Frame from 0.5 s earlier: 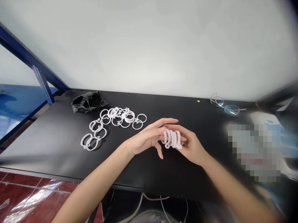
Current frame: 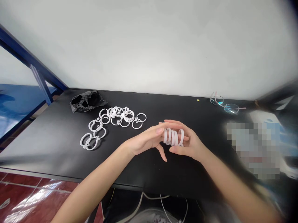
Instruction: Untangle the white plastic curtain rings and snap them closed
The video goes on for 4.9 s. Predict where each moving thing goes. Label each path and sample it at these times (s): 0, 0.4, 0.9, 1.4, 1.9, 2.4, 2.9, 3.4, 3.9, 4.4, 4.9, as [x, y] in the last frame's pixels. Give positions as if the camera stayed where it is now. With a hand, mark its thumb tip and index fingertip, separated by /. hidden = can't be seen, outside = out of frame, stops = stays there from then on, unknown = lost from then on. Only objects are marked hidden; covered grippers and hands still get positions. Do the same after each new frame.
handful of white curtain rings: [174, 137] [170, 138] [166, 126] [176, 142] [176, 136] [176, 134] [172, 133] [173, 141] [171, 137] [169, 139] [168, 138]
left hand: [166, 128]/[185, 129] [166, 128]/[186, 136] [175, 142]/[185, 145] [190, 174]/[190, 164] [188, 167]/[191, 152] [181, 146]/[175, 134] [179, 136]/[177, 148] [174, 146]/[172, 152] [170, 139]/[171, 133] [170, 140]/[176, 131] [165, 139]/[169, 138]
right hand: [170, 150]/[166, 121] [166, 142]/[164, 135] [188, 152]/[165, 138] [172, 130]/[163, 137] [171, 126]/[165, 132] [175, 123]/[171, 128] [175, 129]/[165, 132] [176, 154]/[173, 142] [169, 147]/[172, 143] [169, 146]/[163, 148] [165, 143]/[162, 152]

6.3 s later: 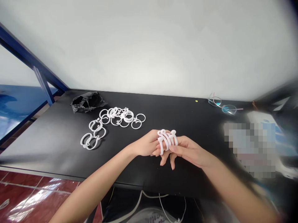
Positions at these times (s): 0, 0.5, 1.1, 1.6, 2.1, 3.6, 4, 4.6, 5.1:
handful of white curtain rings: [167, 140] [168, 141] [162, 141] [166, 143] [165, 142] [157, 128] [161, 129] [173, 128] hidden
pile of white curtain rings: [113, 121] [113, 121] [113, 121] [113, 121] [113, 121] [118, 118] [134, 121] [153, 122] [154, 122]
left hand: [171, 145]/[174, 147] [167, 143]/[168, 146] [166, 145]/[167, 146] [166, 141]/[177, 140] [163, 145]/[166, 150] [106, 118]/[108, 110] [137, 123]/[137, 109] [148, 112]/[150, 109] [158, 126]/[160, 125]
right hand: [169, 148]/[157, 152] [168, 138]/[161, 156] [165, 148]/[160, 150] [165, 135]/[160, 153] [162, 149]/[157, 155] [163, 130]/[161, 130] [165, 131]/[165, 128] [172, 127]/[173, 124] [176, 124]/[177, 128]

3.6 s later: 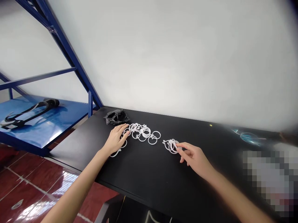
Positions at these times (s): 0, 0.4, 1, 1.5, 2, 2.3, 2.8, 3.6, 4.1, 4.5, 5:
handful of white curtain rings: [171, 146] [175, 149] [187, 149] hidden hidden hidden hidden hidden hidden hidden hidden
pile of white curtain rings: [137, 133] [152, 137] [169, 140] [171, 139] stops
white curtain ring: hidden hidden hidden hidden [181, 146] [180, 148] [177, 152] [154, 134] [137, 134] stops
white curtain ring: hidden hidden hidden [190, 141] [200, 143] [200, 143] [200, 143] [201, 143] [196, 139] [178, 138] [157, 137]
left hand: [129, 132]/[130, 125] [153, 139]/[154, 127] [164, 131]/[166, 129] [173, 144]/[175, 143] [181, 155]/[181, 148] [179, 158]/[175, 157] [181, 167]/[184, 150] [157, 140]/[156, 131] [143, 141]/[140, 129] [185, 160]/[178, 153] [166, 146]/[161, 148]
right hand: [177, 149]/[175, 149] [179, 151]/[179, 147] [185, 148]/[187, 145] [189, 145]/[191, 149] [185, 149]/[185, 147] [184, 149]/[182, 146] [185, 159]/[183, 154] [203, 144]/[197, 138] [203, 142]/[202, 143] [181, 158]/[179, 156] [180, 160]/[181, 155]

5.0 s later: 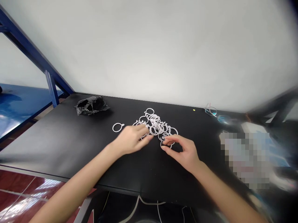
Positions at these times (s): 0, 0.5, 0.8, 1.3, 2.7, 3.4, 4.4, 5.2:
white curtain ring: [141, 126] [119, 126] stops
white curtain ring: [165, 144] [168, 143] [169, 135] [169, 136] [112, 128] stops
white curtain ring: hidden hidden hidden hidden [133, 134] [133, 138] [154, 142] [116, 134]
left hand: [149, 135]/[145, 137] [126, 126]/[120, 125] [151, 126]/[153, 130] [165, 144]/[172, 132] [129, 139]/[130, 140] [130, 143]/[127, 142] [155, 146]/[158, 136] [140, 152]/[146, 142]
right hand: [164, 147]/[165, 143] [165, 146]/[169, 152] [170, 142]/[170, 146] [173, 142]/[172, 136] [173, 139]/[170, 137] [174, 138]/[170, 137] [167, 146]/[165, 139] [167, 145]/[163, 142]

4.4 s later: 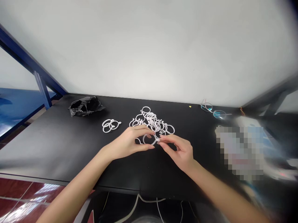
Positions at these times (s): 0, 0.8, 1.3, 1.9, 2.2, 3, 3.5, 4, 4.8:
white curtain ring: [149, 140] [110, 134] stops
white curtain ring: hidden [135, 144] [151, 140] [152, 141] [151, 142] [112, 127] stops
white curtain ring: hidden hidden hidden hidden hidden [162, 135] [166, 136] [158, 135] [150, 143]
left hand: [151, 144]/[154, 134] [137, 151]/[142, 140] [155, 148]/[159, 134] [156, 147]/[159, 138] [153, 146]/[156, 136] [142, 135]/[145, 133] [165, 148]/[168, 137] [159, 141]/[162, 128] [154, 140]/[151, 143]
right hand: [163, 143]/[161, 136] [163, 142]/[159, 140] [161, 145]/[156, 141] [162, 143]/[157, 144] [161, 144]/[158, 141] [167, 143]/[170, 146] [166, 144]/[168, 147] [163, 144]/[162, 135] [161, 144]/[160, 136]

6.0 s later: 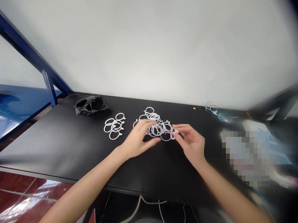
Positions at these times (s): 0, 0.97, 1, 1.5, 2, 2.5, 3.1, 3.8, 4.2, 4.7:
white curtain ring: [173, 133] [156, 140] [154, 138] [124, 119] [123, 120] [121, 121] [121, 121] [121, 121] hidden hidden
white curtain ring: hidden hidden hidden hidden hidden [167, 128] [157, 140] [156, 143] [125, 117] hidden
left hand: [157, 137]/[157, 124] [159, 145]/[162, 136] [157, 142]/[160, 134] [127, 119]/[127, 118] [138, 121]/[139, 121] [159, 142]/[160, 138] [161, 149]/[164, 133] [161, 152]/[163, 142] [130, 120]/[129, 113] [138, 121]/[137, 115]
right hand: [175, 134]/[176, 133] [165, 141]/[164, 140] [165, 141]/[164, 138] [165, 136]/[161, 134] [165, 137]/[164, 138] [170, 134]/[171, 137] [162, 144]/[165, 140] [164, 142]/[164, 144] [176, 129]/[175, 124] [176, 131]/[180, 122]

